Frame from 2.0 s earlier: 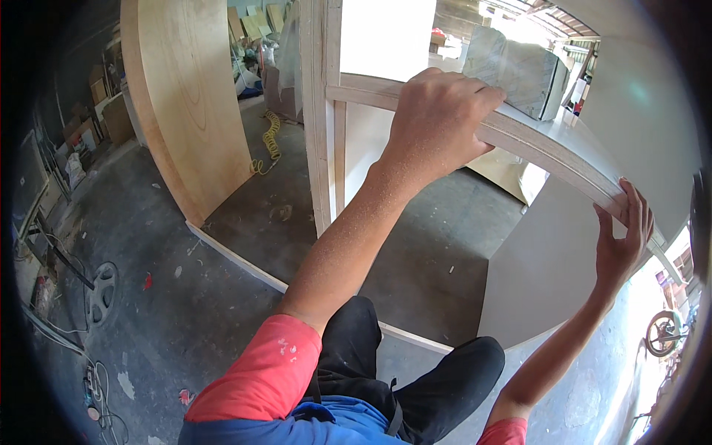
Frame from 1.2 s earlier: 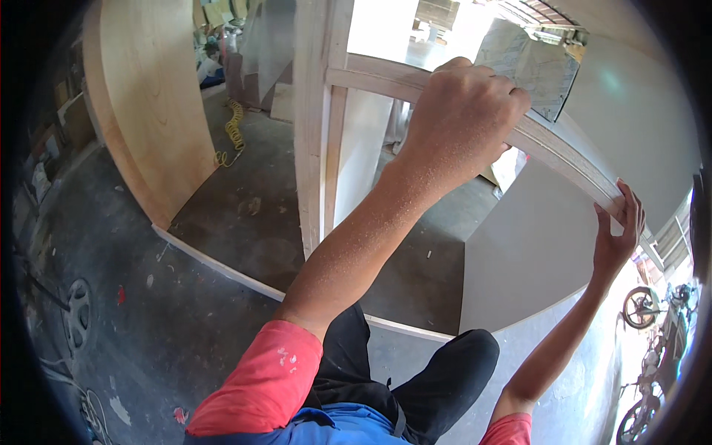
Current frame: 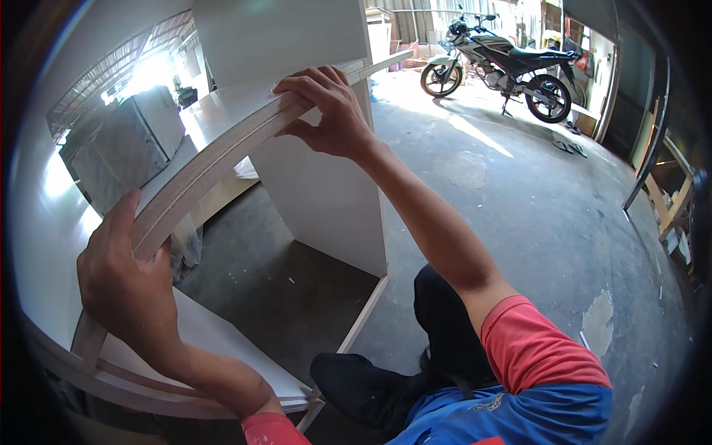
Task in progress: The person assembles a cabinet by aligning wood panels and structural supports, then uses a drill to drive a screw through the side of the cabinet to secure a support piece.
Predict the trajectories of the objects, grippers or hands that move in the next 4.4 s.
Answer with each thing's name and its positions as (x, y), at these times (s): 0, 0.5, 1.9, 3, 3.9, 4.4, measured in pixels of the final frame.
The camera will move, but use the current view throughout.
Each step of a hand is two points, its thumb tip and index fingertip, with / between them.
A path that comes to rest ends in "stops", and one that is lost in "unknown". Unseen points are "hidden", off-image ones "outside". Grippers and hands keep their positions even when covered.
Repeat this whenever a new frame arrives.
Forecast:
long thin wooden strip: (247, 142) (251, 149) (276, 124) stops
left hand: (144, 237)/(130, 193) (142, 249)/(127, 200) (121, 285)/(100, 226) (120, 286)/(97, 226) (116, 288)/(92, 232) (116, 288)/(92, 233)
right hand: (276, 128)/(278, 86) (269, 139)/(276, 94) (331, 79)/(312, 109) (334, 77)/(307, 114) (329, 77)/(314, 122) (332, 75)/(320, 122)

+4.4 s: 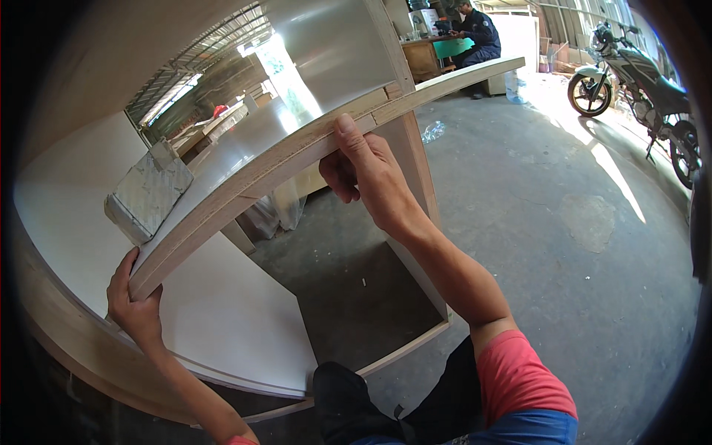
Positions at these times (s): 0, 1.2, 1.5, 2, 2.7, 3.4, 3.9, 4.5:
long thin wooden strip: (298, 162) (303, 161) (302, 163) (304, 163) (303, 160) (307, 171) (301, 152) (289, 130)
right hand: (346, 109)/(338, 174) (345, 111)/(338, 172) (349, 109)/(334, 164) (350, 110)/(332, 160) (353, 107)/(335, 159) (358, 123)/(336, 159) (377, 121)/(327, 139) (352, 103)/(320, 135)

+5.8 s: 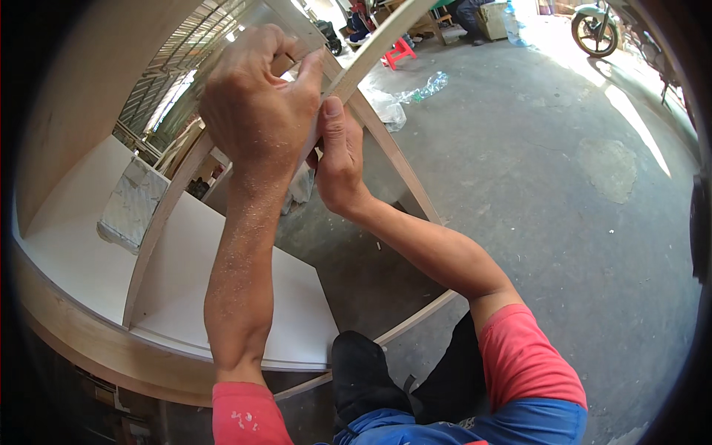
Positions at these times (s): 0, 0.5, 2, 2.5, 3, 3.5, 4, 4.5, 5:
long thin wooden strip: (311, 133) (340, 80) (374, 109) (366, 172) (503, 118) (202, 31) outside (47, 280) (47, 280)
taped cardboard box of screws: (133, 205) (133, 205) (133, 205) (133, 205) (133, 205) (140, 208) (119, 224) (126, 229) (122, 235)
left hand: (318, 50)/(293, 53) (316, 52)/(293, 43) (300, 64)/(281, 55) (330, 63)/(318, 48) (142, 176)/(131, 174) (126, 232)/(106, 214) (133, 272)/(116, 275) (139, 276)/(123, 276) (134, 278)/(118, 277)
right hand: (334, 98)/(303, 117) (335, 86)/(306, 110) (323, 157)/(302, 162) (367, 142)/(351, 140) (243, 196)/(293, 117) (157, 82)/(156, 62) (214, 114)/(210, 105) (86, 238)/(87, 235) (112, 227)/(110, 224)

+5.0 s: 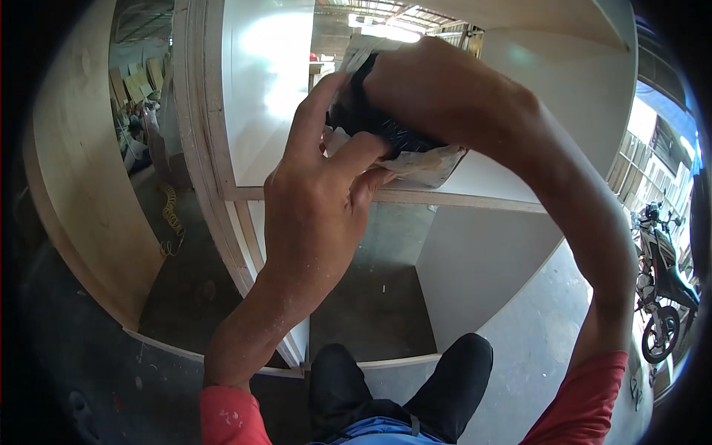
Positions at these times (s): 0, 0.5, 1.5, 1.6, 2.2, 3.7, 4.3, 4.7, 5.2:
taped cardboard box of screws: (392, 117) (396, 125) (398, 111) (396, 113) (396, 130) (410, 143) stops
small white plastic bottle: hidden hidden hidden hidden (406, 49) (355, 216) hidden hidden hidden
left hand: (372, 170)/(380, 150) (379, 187)/(378, 180) (377, 177)/(366, 147) (375, 172)/(365, 140) (381, 146)/(369, 92) (380, 202)/(375, 196) (394, 210)/(393, 213) (395, 203)/(396, 210) (396, 160)/(397, 158)
right hand: (397, 98)/(394, 91) (403, 128)/(396, 119) (394, 135)/(390, 138) (387, 129)/(381, 128) (417, 51)/(406, 42) (549, 304)/(537, 296) (548, 404)/(544, 392) (524, 428)/(525, 414) (503, 250)/(499, 246)

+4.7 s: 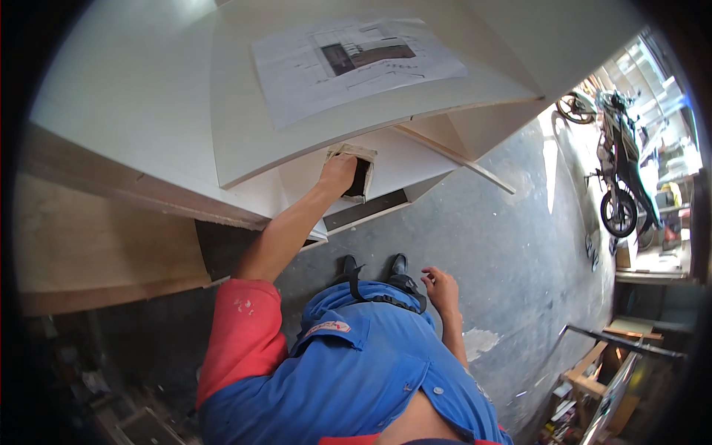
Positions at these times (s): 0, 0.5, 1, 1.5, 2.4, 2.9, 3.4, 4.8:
left hand: (348, 165)/(349, 165) (342, 158)/(342, 155) (317, 179)/(316, 167) (311, 203)/(318, 191) (391, 223)/(392, 219) (435, 297)/(433, 295) (503, 316)/(502, 313) (570, 366)/(570, 364)
right hand: (423, 275)/(425, 268) (393, 217)/(394, 212) (350, 174)/(350, 174) (334, 172)/(333, 166) (391, 221)/(396, 217) (462, 344)/(465, 339) (439, 413)/(439, 413) (583, 418)/(586, 417)

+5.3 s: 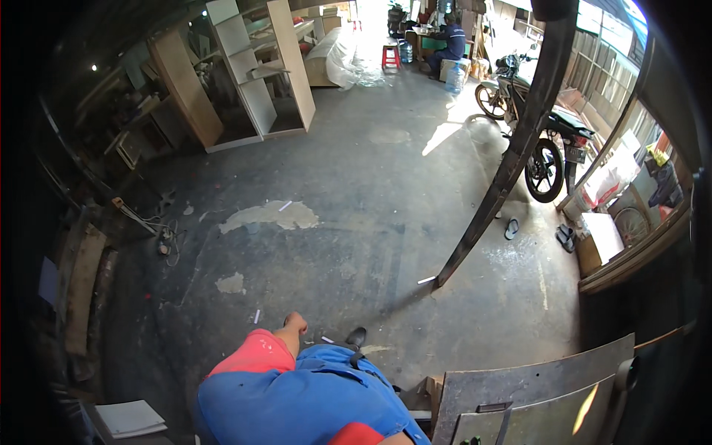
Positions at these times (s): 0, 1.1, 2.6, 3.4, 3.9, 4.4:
long thin wooden strip: (272, 71) (272, 71) (272, 71) (263, 82) stops
teal cordless drill: hidden (323, 153) (297, 52) (290, 41) (290, 47) (302, 61)
left hand: (302, 329)/(302, 330) (319, 153)/(321, 154) (303, 66)/(306, 66) (267, 92)/(265, 94) (283, 88)/(283, 89) (277, 89)/(277, 92)
right hand: outside (357, 204)/(361, 208) (314, 77)/(315, 79) (309, 62)/(309, 64) (307, 66)/(307, 68) (307, 78)/(307, 78)

